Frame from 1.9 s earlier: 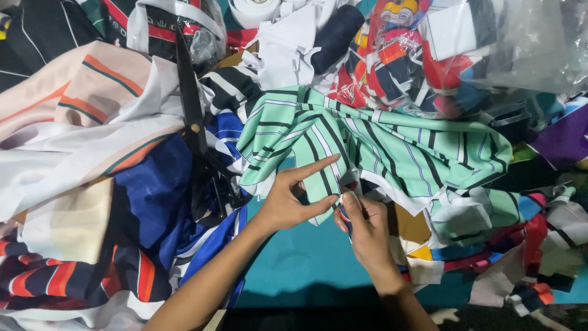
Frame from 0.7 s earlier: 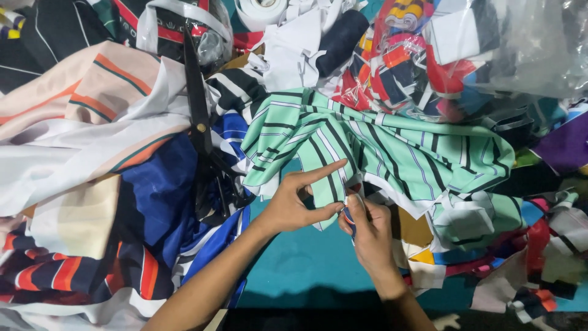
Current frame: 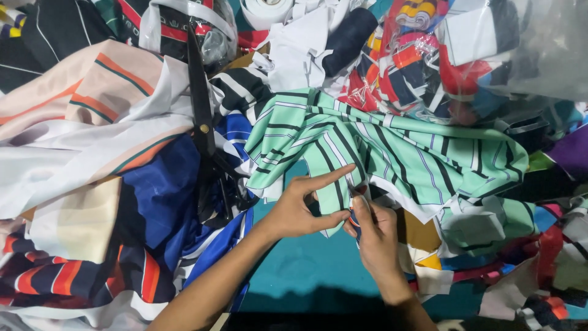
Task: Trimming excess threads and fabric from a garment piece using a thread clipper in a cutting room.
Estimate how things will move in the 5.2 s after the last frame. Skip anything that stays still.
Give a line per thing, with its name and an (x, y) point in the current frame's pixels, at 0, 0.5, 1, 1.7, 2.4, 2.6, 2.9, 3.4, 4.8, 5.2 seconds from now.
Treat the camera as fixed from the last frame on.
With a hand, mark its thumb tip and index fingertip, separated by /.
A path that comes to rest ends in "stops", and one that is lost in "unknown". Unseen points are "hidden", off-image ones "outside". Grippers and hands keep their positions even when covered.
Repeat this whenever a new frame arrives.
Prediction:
left hand: (348, 215)/(354, 167) (346, 212)/(350, 162) (340, 198)/(347, 166) (338, 207)/(342, 169) (338, 208)/(343, 168) (339, 207)/(345, 168) (340, 207)/(346, 168) (342, 207)/(346, 167) (343, 212)/(349, 171) (344, 212)/(351, 171)
right hand: (356, 201)/(350, 225) (354, 200)/(347, 225) (354, 203)/(341, 217) (357, 205)/(349, 237) (354, 203)/(348, 238) (352, 204)/(349, 240) (353, 204)/(346, 237) (356, 203)/(345, 232) (355, 204)/(348, 233) (356, 205)/(342, 228)

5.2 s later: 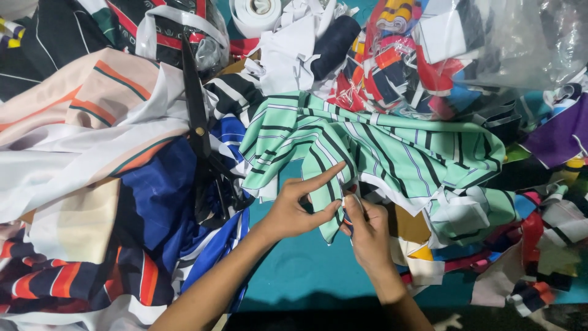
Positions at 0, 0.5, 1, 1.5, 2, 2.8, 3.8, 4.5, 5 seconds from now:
left hand: (338, 204)/(343, 163) (339, 206)/(345, 165) (340, 206)/(345, 163) (340, 211)/(345, 163) (333, 187)/(331, 159) (334, 189)/(325, 154) (338, 197)/(338, 168) stops
right hand: (349, 198)/(337, 221) (348, 196)/(342, 224) (349, 198)/(346, 219) (349, 199)/(350, 224) (350, 197)/(344, 222) stops

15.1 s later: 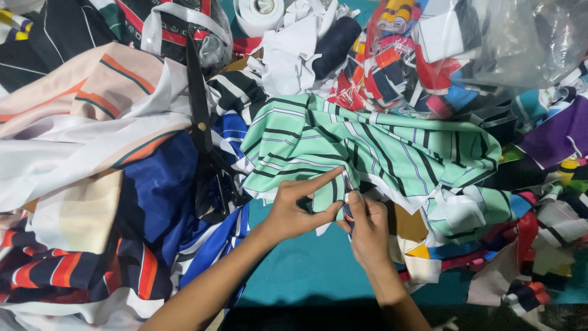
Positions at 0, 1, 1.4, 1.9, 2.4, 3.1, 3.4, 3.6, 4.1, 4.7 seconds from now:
small thread clipper: (347, 203) (344, 205) (345, 205) (346, 205) (345, 205) (345, 205) (345, 205) (345, 206) (346, 206) (369, 207)
left hand: (338, 203)/(341, 168) (333, 196)/(327, 148) (337, 200)/(329, 147) (338, 201)/(336, 154) (335, 200)/(337, 161) (336, 203)/(338, 162) (336, 204)/(338, 163) (337, 206)/(340, 164) (336, 206)/(340, 167) (319, 174)/(315, 145)
right hand: (353, 192)/(346, 218) (349, 193)/(343, 222) (351, 191)/(344, 220) (352, 192)/(345, 222) (349, 193)/(344, 222) (349, 193)/(346, 222) (350, 193)/(346, 222) (350, 192)/(347, 221) (350, 193)/(346, 220) (356, 200)/(348, 201)

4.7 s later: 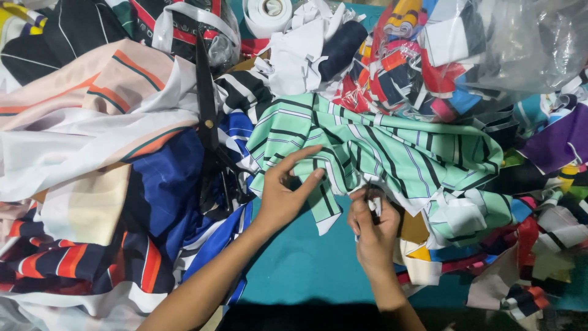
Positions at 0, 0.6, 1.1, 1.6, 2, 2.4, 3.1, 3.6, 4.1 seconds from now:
small thread clipper: (371, 206) (391, 189) (378, 194) (371, 192) (374, 191) (377, 189) (371, 195) (376, 205) (360, 205)
left hand: (322, 172)/(319, 143) (325, 171)/(312, 132) (335, 175)/(296, 126) (318, 171)/(296, 125) (320, 167)/(286, 133) (338, 180)/(313, 134) (344, 182)/(342, 165) (339, 185)/(337, 169) (341, 192)/(339, 171)
right hand: (358, 199)/(350, 200) (372, 177)/(369, 191) (356, 183)/(359, 205) (345, 189)/(355, 192) (354, 178)/(357, 194) (353, 181)/(361, 202) (348, 185)/(355, 198) (368, 207)/(368, 190) (353, 206)/(342, 204)

